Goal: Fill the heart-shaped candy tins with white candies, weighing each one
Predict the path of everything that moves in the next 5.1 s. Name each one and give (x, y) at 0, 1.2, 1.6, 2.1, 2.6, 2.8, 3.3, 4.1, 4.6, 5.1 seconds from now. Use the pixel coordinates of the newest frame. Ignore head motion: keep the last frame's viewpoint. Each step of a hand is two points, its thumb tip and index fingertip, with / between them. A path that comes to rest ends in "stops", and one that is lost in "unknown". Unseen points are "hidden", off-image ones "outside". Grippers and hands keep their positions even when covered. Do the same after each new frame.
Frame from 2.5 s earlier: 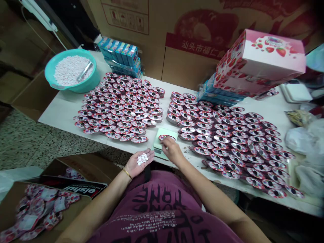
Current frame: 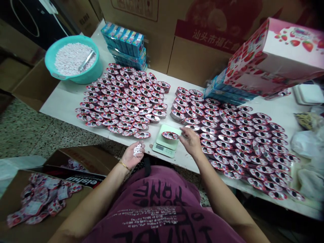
pink candy tin: (170, 136) (170, 136) (170, 136) (170, 127) (162, 80) (163, 86) stops
pink candy tin: (178, 115) (178, 115) (178, 115) (178, 115) (178, 115) (178, 115) (173, 122) (170, 136) stops
handful of white candies: (138, 150) (146, 152) (124, 155) (123, 146) (117, 145) (118, 141) (138, 140) (138, 164) (148, 153) (148, 150)
left hand: (139, 144)/(142, 142) (147, 146)/(153, 143) (126, 149)/(128, 148) (125, 140)/(127, 138) (119, 141)/(117, 135) (121, 138)/(121, 134) (139, 133)/(143, 131) (141, 154)/(146, 152) (150, 145)/(154, 145) (151, 143)/(157, 142)
right hand: (179, 137)/(180, 129) (177, 136)/(174, 135) (186, 135)/(184, 132) (172, 128)/(172, 120) (164, 75)/(164, 72) (174, 82)/(173, 82) (175, 124)/(176, 126) (143, 161)/(141, 160) (157, 149)/(154, 148) (171, 138)/(167, 138)

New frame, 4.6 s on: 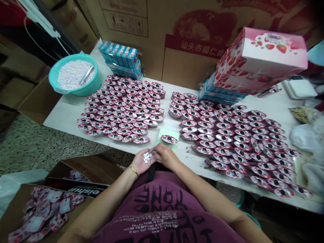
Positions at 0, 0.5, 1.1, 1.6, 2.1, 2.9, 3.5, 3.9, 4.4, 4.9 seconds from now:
pink candy tin: (169, 140) (169, 140) (169, 140) (169, 140) (169, 140) (167, 135) (165, 86) stops
pink candy tin: (175, 112) (175, 112) (175, 112) (175, 112) (175, 112) (175, 112) (175, 112) (172, 110) (168, 129) (167, 139)
handful of white candies: (147, 157) (147, 155) (141, 167) (144, 157) (139, 161) (140, 153) (125, 153) (128, 148) (142, 151) (143, 164)
left hand: (149, 150)/(153, 149) (150, 148)/(155, 146) (144, 158)/(149, 156) (147, 150)/(153, 147) (142, 153)/(148, 150) (142, 146)/(144, 147) (127, 147)/(125, 145) (131, 143)/(130, 142) (143, 144)/(147, 141) (144, 154)/(148, 154)
right hand: (156, 153)/(153, 152) (168, 141)/(165, 141) (146, 166)/(144, 166) (171, 141)/(168, 140) (177, 136)/(175, 135) (169, 136)/(168, 128) (166, 84)/(166, 82) (171, 111)/(173, 109) (173, 131)/(171, 132) (146, 164)/(145, 162)

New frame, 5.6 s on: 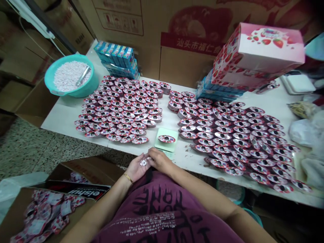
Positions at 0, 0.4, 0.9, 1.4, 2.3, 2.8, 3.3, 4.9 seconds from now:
teal plastic basket of candies: (71, 76) (71, 76) (71, 76) (71, 76) (71, 76) (71, 76) (71, 76) (37, 94)
handful of white candies: (144, 163) (147, 155) (150, 151) (153, 147) hidden hidden hidden hidden
left hand: (145, 154)/(149, 153) (148, 148)/(154, 147) (149, 146)/(158, 147) (156, 143)/(158, 139) (142, 141)/(147, 139) (165, 139)/(165, 137) (135, 144)/(135, 140) unknown
right hand: (151, 159)/(148, 158) (167, 140)/(164, 140) (152, 161)/(149, 160) (169, 140)/(165, 138) (173, 138)/(172, 135) (176, 139)/(174, 137) (177, 138)/(172, 136) (59, 98)/(64, 96)

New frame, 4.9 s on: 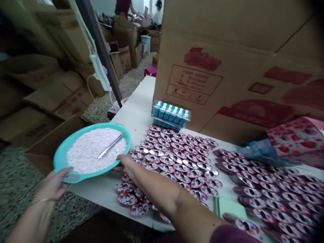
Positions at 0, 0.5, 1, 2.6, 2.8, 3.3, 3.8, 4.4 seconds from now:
teal plastic basket of candies: (93, 151) (168, 192) (199, 191) (199, 187) stops
pink candy tin: (245, 226) (245, 226) (245, 226) (259, 233) (249, 226) (237, 177) (214, 154) (215, 154)
right hand: (116, 158)/(118, 152) (192, 213)/(186, 201) outside/(233, 242) outside/(285, 235) outside/(283, 232) (253, 190)/(248, 179) (224, 157)/(221, 152) (239, 172)/(236, 170)

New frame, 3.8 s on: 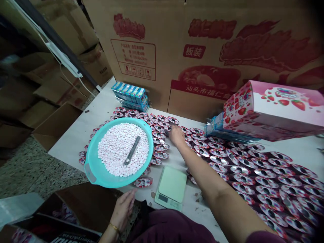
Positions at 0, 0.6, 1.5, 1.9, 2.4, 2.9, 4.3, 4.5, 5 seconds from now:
pink candy tin: (182, 142) (181, 141) (175, 190) (175, 190) (175, 190) (174, 191) (172, 195) stops
handful of white candies: hidden hidden hidden hidden hidden hidden (121, 177) (144, 207) (150, 204)
left hand: (135, 192)/(137, 191) (143, 187)/(147, 186) (148, 223)/(154, 206) (140, 233)/(149, 214) (162, 214)/(166, 190) (172, 195)/(176, 190) (125, 170)/(124, 174) (146, 193)/(151, 194) (150, 195)/(154, 195)
right hand: (171, 132)/(172, 128) (184, 146)/(184, 145) (147, 223)/(145, 220) (143, 225)/(141, 222) (164, 207)/(159, 204) (181, 194)/(175, 187) (176, 198)/(172, 194) (149, 216)/(146, 208) (153, 208)/(149, 205)

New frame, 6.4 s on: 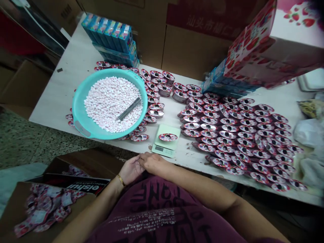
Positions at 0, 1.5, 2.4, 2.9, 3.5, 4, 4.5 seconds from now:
pink candy tin: (168, 137) (168, 137) (170, 99) (163, 100) stops
pink candy tin: (180, 96) (180, 96) (180, 96) (177, 94) (164, 132) stops
handful of white candies: hidden (139, 153) (129, 148) (131, 149) (144, 146) hidden hidden
left hand: (141, 157)/(144, 156) (138, 151)/(142, 146) (129, 146)/(130, 139) (132, 146)/(132, 140) (145, 143)/(146, 138) (142, 135)/(148, 137) (126, 128)/(128, 124)
right hand: (143, 164)/(142, 165) (181, 135)/(178, 134) (174, 104)/(174, 95) (175, 96)/(176, 94) (170, 135)/(169, 137) (150, 150)/(142, 147) (169, 137)/(166, 136)

